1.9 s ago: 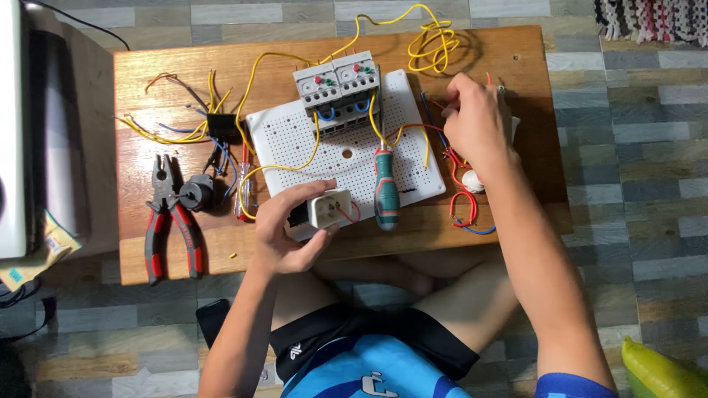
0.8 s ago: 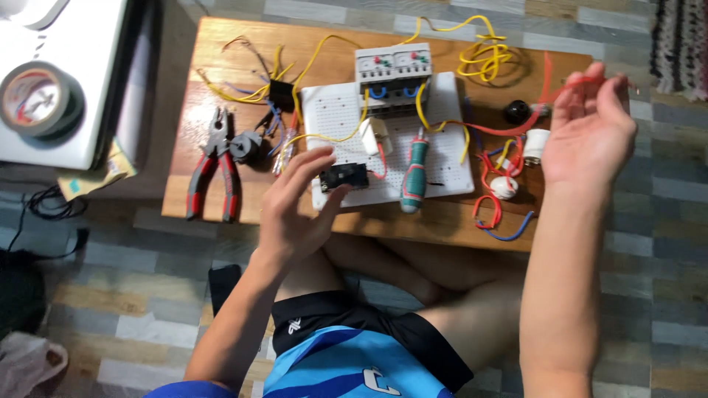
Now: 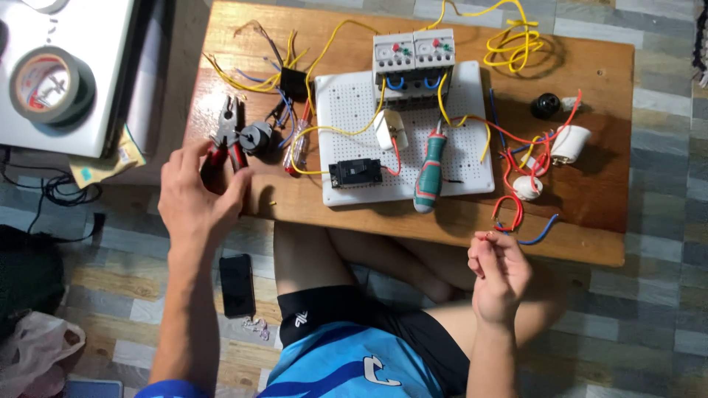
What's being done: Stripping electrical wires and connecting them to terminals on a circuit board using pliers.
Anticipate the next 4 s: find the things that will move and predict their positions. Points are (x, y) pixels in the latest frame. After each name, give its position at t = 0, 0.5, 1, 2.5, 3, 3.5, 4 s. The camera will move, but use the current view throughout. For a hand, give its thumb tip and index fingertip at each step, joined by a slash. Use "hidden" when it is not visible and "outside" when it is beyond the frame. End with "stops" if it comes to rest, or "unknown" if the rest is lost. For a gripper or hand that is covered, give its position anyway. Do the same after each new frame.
red and black handled pliers: (227, 142) (211, 153) (292, 244) (366, 246) (358, 242) (301, 188) (301, 176)
short red wire: (489, 237) (451, 225) (421, 212) (414, 246) (413, 245) hidden hidden
left hand: (252, 171)/(212, 145) (222, 189)/(189, 161) (300, 253)/(292, 273) (355, 251)/(347, 265) (352, 251)/(333, 264) (311, 215)/(312, 213) (308, 205)/(317, 193)
right hand: (483, 241)/(480, 231) (438, 225)/(436, 218) (413, 214)/(409, 207) (405, 250)/(402, 252) (397, 245)/(391, 248) (301, 151)/(314, 165) (302, 137)/(313, 148)

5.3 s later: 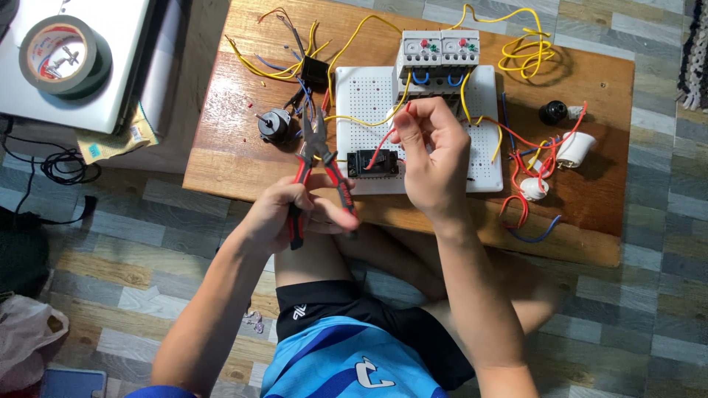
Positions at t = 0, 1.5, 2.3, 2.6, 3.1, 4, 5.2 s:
red and black handled pliers: (316, 158) (320, 192) (331, 224) (355, 221) (376, 223) (378, 232) (377, 229)
short red wire: (389, 132) (383, 158) (421, 181) (442, 194) (448, 208) (453, 210) (454, 212)
left hand: (309, 204)/(339, 180) (296, 256)/(343, 191) (344, 261)/(335, 260) (364, 246)/(342, 262) (372, 229)/(360, 245) (367, 233)/(355, 253) (368, 234)/(355, 252)
right hand: (398, 113)/(394, 125) (411, 149)/(409, 152) (439, 180)/(451, 173) (478, 187)/(471, 183) (481, 198)/(475, 196) (484, 204)/(480, 197) (485, 202)/(482, 198)

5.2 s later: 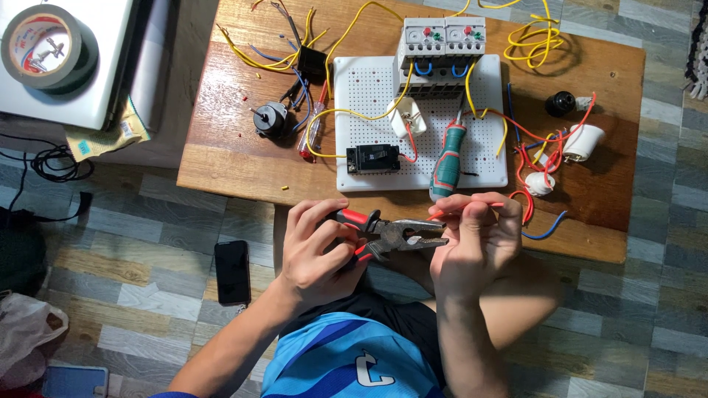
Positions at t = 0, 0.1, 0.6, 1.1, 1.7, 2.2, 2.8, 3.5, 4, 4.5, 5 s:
red and black handled pliers: (376, 233) (376, 233) (374, 233) (373, 233) (318, 188) (295, 168) (294, 166) (297, 164) (290, 168) (286, 160) (306, 158)
short red wire: (456, 213) (456, 213) (455, 213) (455, 214) (344, 148) (302, 101) (299, 104) (316, 113) (337, 104) (333, 115) (317, 115)
left hand: (367, 238)/(354, 256) (365, 238)/(352, 256) (367, 236)/(352, 256) (362, 235)/(349, 255) (322, 231)/(343, 206) (299, 178)/(314, 185) (301, 175)/(316, 185) (307, 177)/(317, 182) (301, 189)/(320, 174) (294, 197)/(328, 170) (297, 204)/(335, 173)
right hand: (488, 204)/(485, 198) (488, 205)/(485, 199) (486, 203)/(483, 198) (486, 205)/(481, 200) (348, 130)/(352, 136) (296, 96)/(299, 98) (294, 95)/(296, 97) (304, 124)/(302, 122) (317, 118)/(320, 114) (313, 133)/(318, 130) (315, 125)/(305, 122)

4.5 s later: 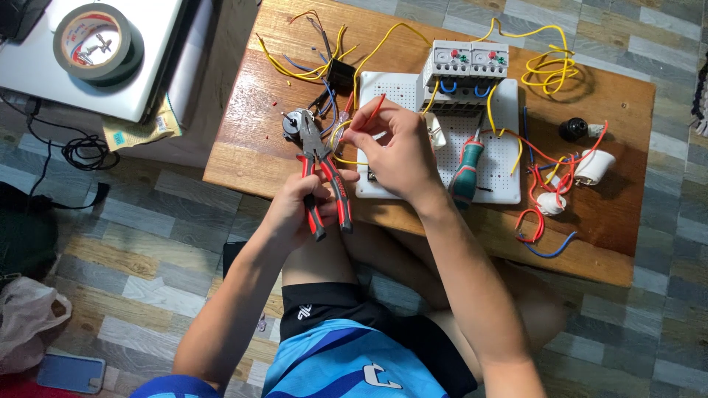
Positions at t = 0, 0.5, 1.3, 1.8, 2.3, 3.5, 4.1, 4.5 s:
red and black handled pliers: (316, 158) (335, 158) (332, 159) (379, 229) (403, 269) (415, 238) stops
short red wire: (367, 118) (352, 117) (330, 103) (491, 203) (506, 233) (482, 248) stops
left hand: (322, 194)/(354, 171) (325, 201)/(360, 175) (323, 205)/(360, 172) (362, 278)/(382, 237) (394, 302)/(405, 292) (410, 246)/(396, 255) (419, 247)/(398, 253) (417, 256)/(396, 256)
right hand: (347, 134)/(352, 131) (350, 126)/(341, 123) (347, 119)/(327, 115) (476, 212)/(467, 195) (485, 233)/(481, 221) (458, 243)/(470, 245) stops

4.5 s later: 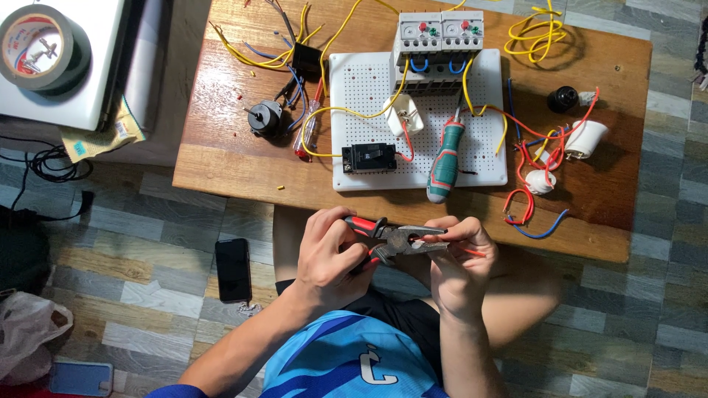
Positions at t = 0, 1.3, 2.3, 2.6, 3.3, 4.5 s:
red and black handled pliers: (383, 240) (380, 238) (380, 237) (379, 232) (430, 44) (425, 77)
short red wire: (454, 247) (451, 244) (446, 238) (449, 233) (495, 32) (472, 70)
left hand: (381, 259)/(364, 257) (373, 246)/(359, 256) (370, 244)/(359, 255) (374, 237)/(360, 249) (422, 69)/(415, 62) (409, 83)/(403, 88)
right hand: (425, 246)/(442, 240) (424, 242)/(436, 240) (426, 242)/(437, 239) (431, 227)/(476, 201) (481, 58)/(477, 49) (467, 80)/(466, 79)

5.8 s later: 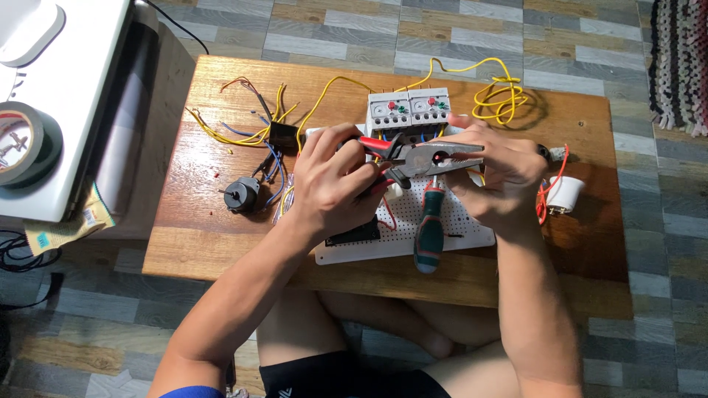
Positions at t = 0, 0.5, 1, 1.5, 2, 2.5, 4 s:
right hand: (433, 163)/(438, 161) (428, 162)/(440, 155) (428, 160)/(443, 156) (426, 160)/(443, 152) (443, 153)/(440, 148) (444, 150)/(441, 147) (447, 141)/(444, 146)

